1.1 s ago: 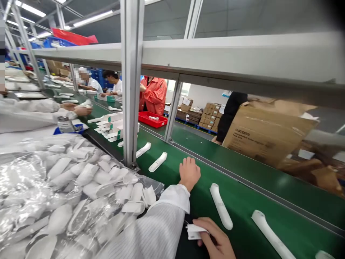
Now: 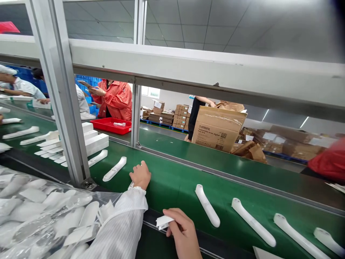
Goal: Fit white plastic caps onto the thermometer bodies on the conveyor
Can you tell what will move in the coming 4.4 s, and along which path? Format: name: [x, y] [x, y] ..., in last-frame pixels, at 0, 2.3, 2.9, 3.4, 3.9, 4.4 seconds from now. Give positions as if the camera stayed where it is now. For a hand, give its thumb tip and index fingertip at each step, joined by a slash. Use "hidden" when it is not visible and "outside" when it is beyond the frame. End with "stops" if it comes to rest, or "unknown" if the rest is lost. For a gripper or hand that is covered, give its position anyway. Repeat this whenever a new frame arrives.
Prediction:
white thermometer body: [114, 169] hidden [176, 194] [183, 198] [192, 201] [192, 201]
white thermometer body: [98, 158] [98, 158] [98, 158] [98, 158] [138, 176] [174, 191]
white plastic cap: hidden [167, 251] [184, 199] [187, 206] hidden hidden
white plastic cap: hidden hidden outside outside [149, 257] [184, 195]
left hand: [144, 172]/[144, 167] [158, 173]/[157, 171] [176, 177]/[169, 179] [186, 179]/[179, 185] [158, 174]/[157, 169] [175, 176]/[169, 177]
right hand: [169, 217]/[162, 212] [171, 250]/[163, 250] [185, 209]/[181, 197] [186, 211]/[182, 200] [156, 249]/[151, 250] [184, 204]/[181, 192]

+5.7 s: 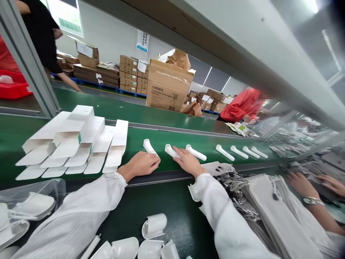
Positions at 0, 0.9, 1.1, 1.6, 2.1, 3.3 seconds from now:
white thermometer body: [172, 152] [186, 158] stops
white thermometer body: [150, 149] [168, 151] stops
left hand: [158, 162]/[156, 166] [167, 171]/[168, 174] [173, 178]/[170, 181] outside/[76, 243] outside outside
right hand: [175, 160]/[173, 150] [184, 187]/[182, 174] [187, 201]/[184, 186] [191, 227]/[187, 202] outside outside/[132, 254]

